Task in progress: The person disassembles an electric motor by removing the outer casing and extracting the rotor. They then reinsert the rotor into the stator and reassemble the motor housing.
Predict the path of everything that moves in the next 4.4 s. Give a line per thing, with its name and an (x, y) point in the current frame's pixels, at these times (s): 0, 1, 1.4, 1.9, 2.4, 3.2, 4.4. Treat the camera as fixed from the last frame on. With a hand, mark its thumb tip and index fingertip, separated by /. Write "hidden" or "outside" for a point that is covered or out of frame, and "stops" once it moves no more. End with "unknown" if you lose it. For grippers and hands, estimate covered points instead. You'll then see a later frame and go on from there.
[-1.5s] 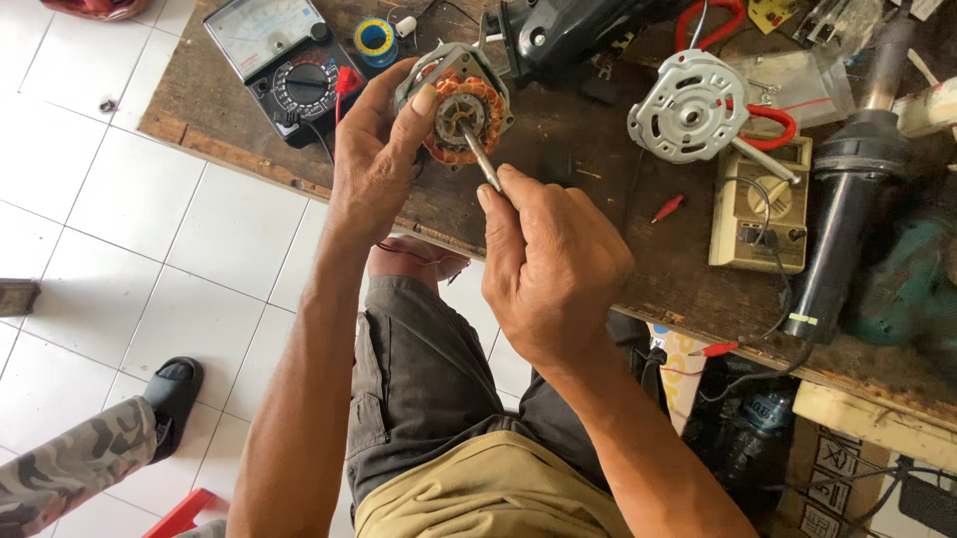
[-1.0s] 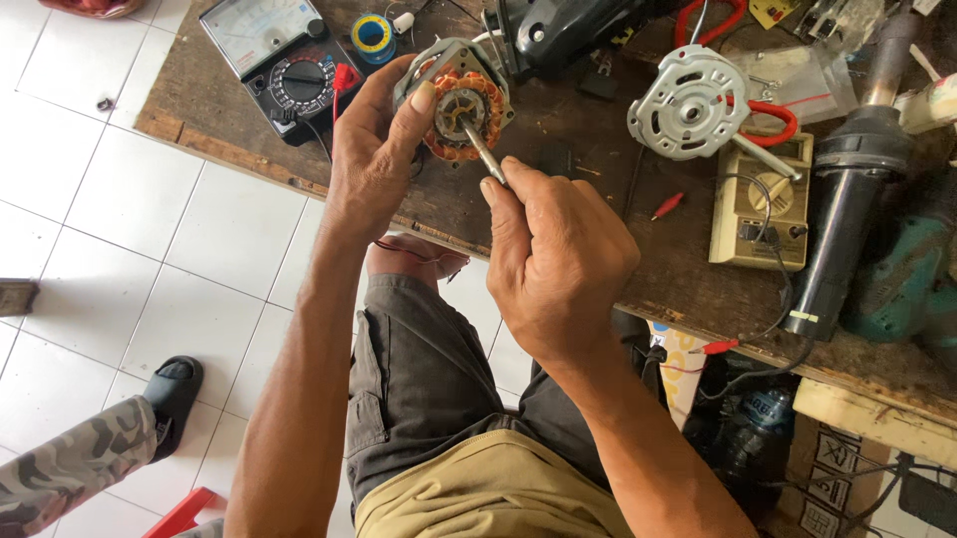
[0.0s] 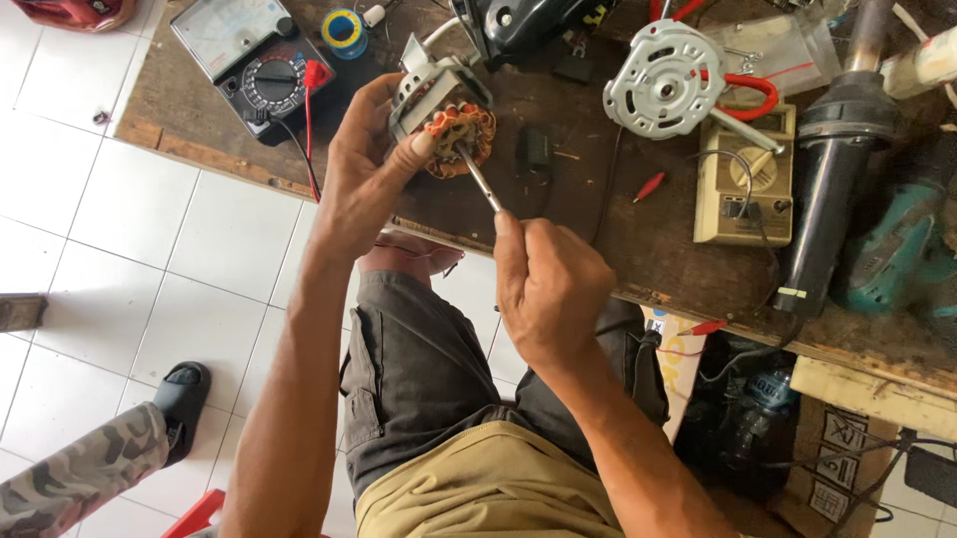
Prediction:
right hand: (505, 219)/(525, 266) (482, 224)/(508, 231) (482, 211)/(519, 258) (485, 217)/(506, 230) (484, 210)/(506, 248) (484, 211)/(509, 249) (497, 214)/(514, 245)

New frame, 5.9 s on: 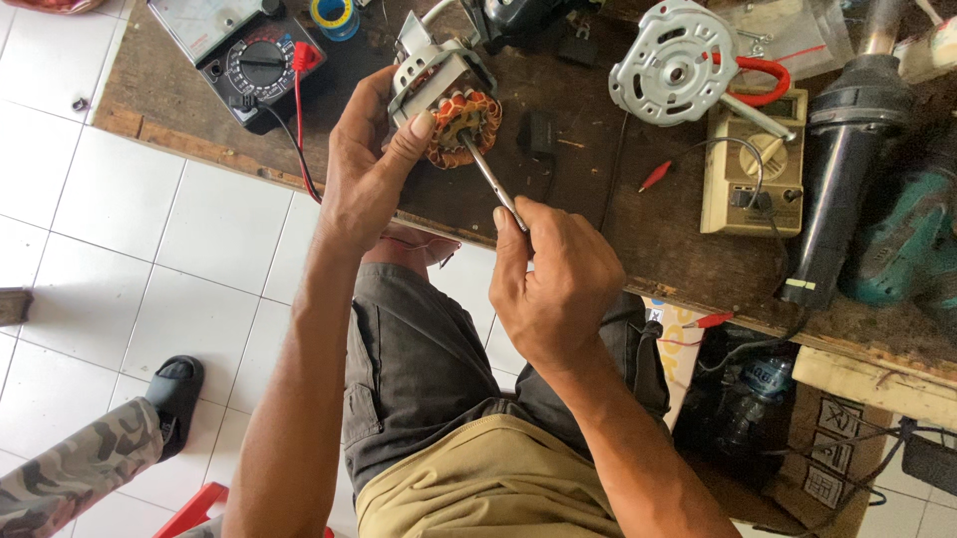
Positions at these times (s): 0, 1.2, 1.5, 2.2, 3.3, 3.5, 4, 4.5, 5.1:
motor stator with copper windings in metal housing: (446, 91) (461, 100) (457, 93) (463, 82) (410, 75) (391, 67) (398, 72) (397, 72) (389, 72)
rotor with long steel shaft: (470, 142) (490, 152) (491, 147) (508, 174) (603, 134) stops
left hand: (427, 119)/(417, 73) (438, 161)/(412, 138) (453, 136)/(385, 78) (461, 109)/(440, 78) (341, 47)/(387, 44) (316, 42)/(375, 30) (324, 45)/(374, 31) (321, 44)/(373, 29) (309, 53)/(363, 32)
right hand: (502, 213)/(515, 203) (506, 168)/(501, 160) (502, 170)/(497, 165) (532, 216)/(523, 215) (613, 181)/(616, 161) stops

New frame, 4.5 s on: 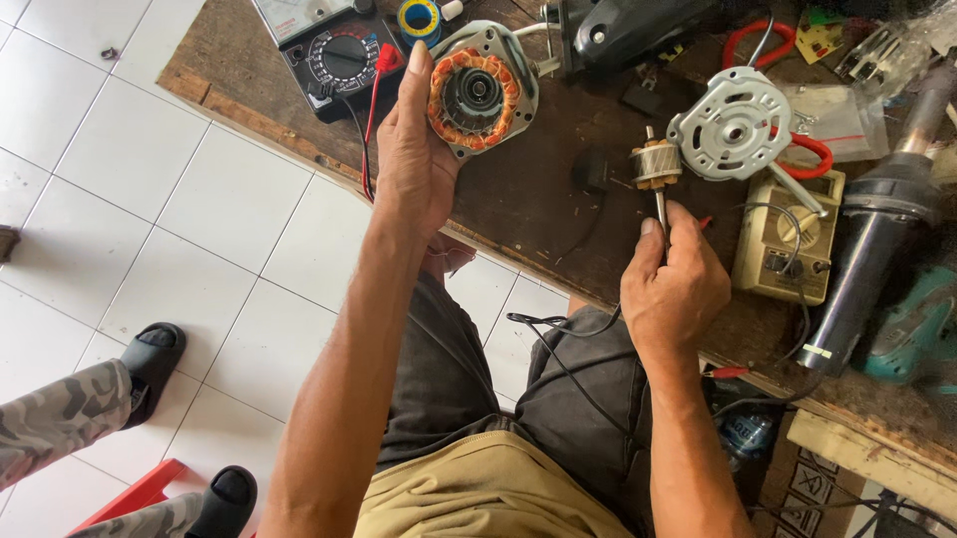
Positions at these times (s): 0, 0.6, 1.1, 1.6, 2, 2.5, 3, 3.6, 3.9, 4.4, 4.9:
motor stator with copper windings in metal housing: (480, 90) (472, 88) (485, 98) (489, 100) (489, 100) (490, 100) (488, 97) (496, 105) stops
rotor with long steel shaft: (658, 182) (661, 181) (657, 180) (659, 180) (658, 180) (657, 180) (657, 179) (640, 189) stops
left hand: (422, 52)/(463, 46) (408, 59)/(451, 46) (425, 64)/(469, 55) (431, 66)/(471, 62) (433, 68)/(471, 63) (434, 68)/(471, 64) (430, 64)/(471, 59) (444, 75)/(469, 85) (447, 78)/(464, 99) stops
right hand: (654, 224)/(663, 204) (655, 224)/(663, 205) (651, 225)/(659, 206) (652, 224)/(663, 205) (652, 225)/(660, 204) (653, 224)/(662, 205) (652, 226)/(662, 205) (651, 223)/(679, 202) (637, 223)/(669, 198) (473, 161)/(490, 144) (518, 114)/(529, 96)

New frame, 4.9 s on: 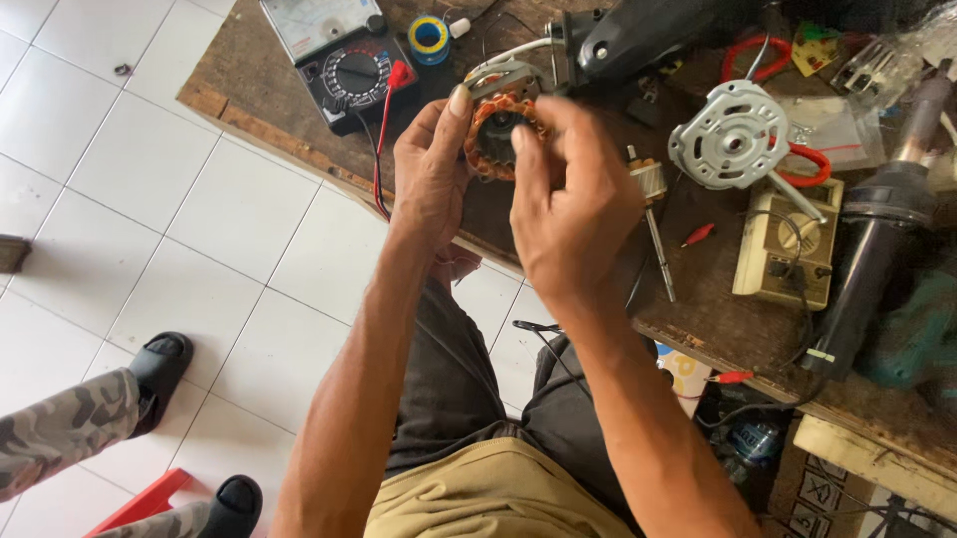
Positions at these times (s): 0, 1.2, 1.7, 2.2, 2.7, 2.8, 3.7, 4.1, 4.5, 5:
motor stator with copper windings in metal housing: (502, 117) (506, 120) (511, 122) (513, 124) (511, 120) (510, 120) (497, 113) (506, 119) (517, 127) (528, 130)
left hand: (460, 98)/(477, 108) (458, 95)/(476, 111) (462, 100)/(479, 107) (474, 111)/(487, 119) (463, 98)/(479, 110) (460, 99)/(477, 114) (440, 88)/(475, 86) (451, 98)/(471, 107) (468, 109)/(481, 116) (517, 133)/(503, 123)
right hand: (528, 128)/(538, 110) (538, 132)/(559, 163) (547, 177)/(540, 188) (540, 213)/(540, 147) (451, 269)/(430, 229) (466, 264)/(451, 228) (501, 257)/(489, 228) (646, 249)/(643, 238) (649, 242)/(662, 243) (669, 250)/(672, 250)

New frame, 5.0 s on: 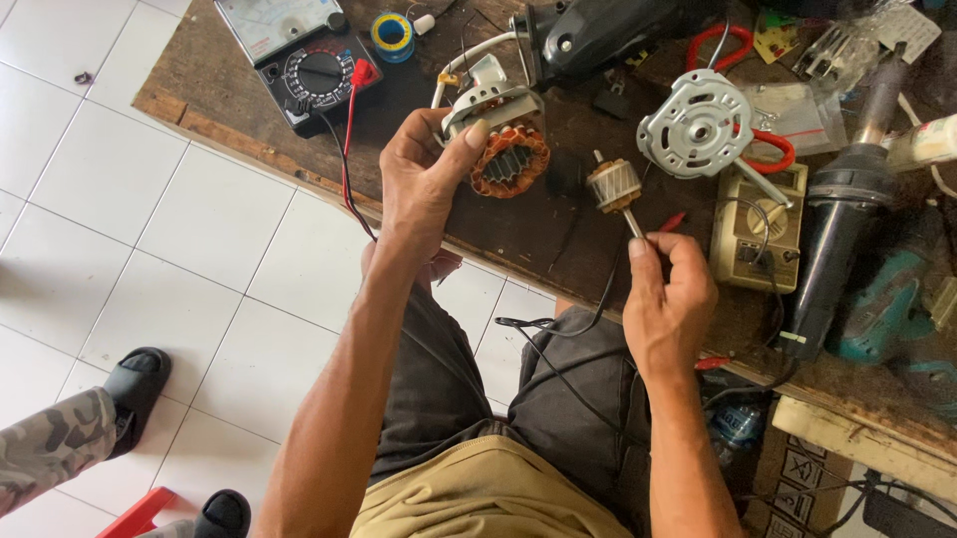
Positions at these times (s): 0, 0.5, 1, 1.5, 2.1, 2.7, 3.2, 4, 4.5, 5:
motor stator with copper windings in metal housing: (496, 126) (513, 131) stops
rotor with long steel shaft: (622, 202) (561, 235) (548, 205) (543, 191) (554, 175) (554, 181) (556, 183) (553, 188) (550, 177) (547, 182)
left hand: (485, 130)/(472, 119) (520, 158)/(489, 132) (524, 163)/(492, 134) (522, 163)/(490, 133) (520, 164)/(488, 134) (520, 161)/(486, 132) (520, 162)/(490, 131) (517, 167)/(485, 137) (523, 169)/(489, 130) (520, 169)/(488, 128)
right hand: (643, 241)/(647, 240) (578, 278)/(564, 282) (563, 248)/(550, 254) (557, 229)/(544, 238) (551, 210)/(537, 222) (572, 244)/(565, 273) (559, 249)/(573, 254) (576, 244)/(572, 272) (574, 252)/(566, 268) (565, 259)/(560, 279)

